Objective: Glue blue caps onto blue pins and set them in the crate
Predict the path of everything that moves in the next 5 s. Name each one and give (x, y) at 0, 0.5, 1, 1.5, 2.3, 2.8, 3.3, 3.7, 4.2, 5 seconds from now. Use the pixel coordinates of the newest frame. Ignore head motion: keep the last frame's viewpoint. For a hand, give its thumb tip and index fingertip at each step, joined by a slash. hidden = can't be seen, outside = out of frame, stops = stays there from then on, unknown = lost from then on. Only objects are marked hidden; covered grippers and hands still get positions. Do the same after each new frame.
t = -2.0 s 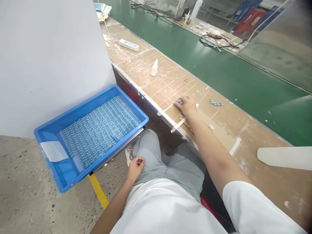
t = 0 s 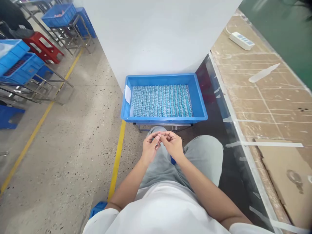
bunch of blue capped pins: hidden (159, 146) (163, 152) (176, 143) (161, 148) (153, 150) (153, 151) (153, 151) (153, 150) (148, 129)
blue capped pin: hidden (166, 142) (173, 149) (136, 119) hidden hidden hidden hidden hidden hidden
left hand: (159, 136)/(160, 133) (169, 143)/(167, 140) (177, 151)/(173, 144) (140, 120)/(138, 116) (133, 108)/(130, 108) (133, 108)/(130, 108) (133, 108)/(131, 108) (134, 108)/(131, 108) (133, 108)/(132, 108) (138, 135)/(140, 133)
right hand: (160, 135)/(160, 134) (174, 134)/(159, 134) (153, 143)/(153, 148) (172, 132)/(173, 138) (150, 152)/(149, 153) (152, 154)/(152, 156) (153, 154)/(151, 156) (152, 154)/(152, 156) (152, 154)/(151, 156) (148, 126)/(146, 128)

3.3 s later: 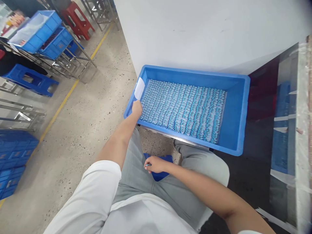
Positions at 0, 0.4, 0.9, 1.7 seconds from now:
bunch of blue capped pins: (148, 165) (148, 165) (148, 164) (145, 143)
left hand: (142, 105)/(139, 105) (143, 106)/(140, 104) (142, 106)/(141, 105) (134, 144)/(138, 140)
right hand: (146, 169)/(145, 169) (146, 169)/(145, 169) (145, 169)/(143, 169) (145, 140)/(145, 140)

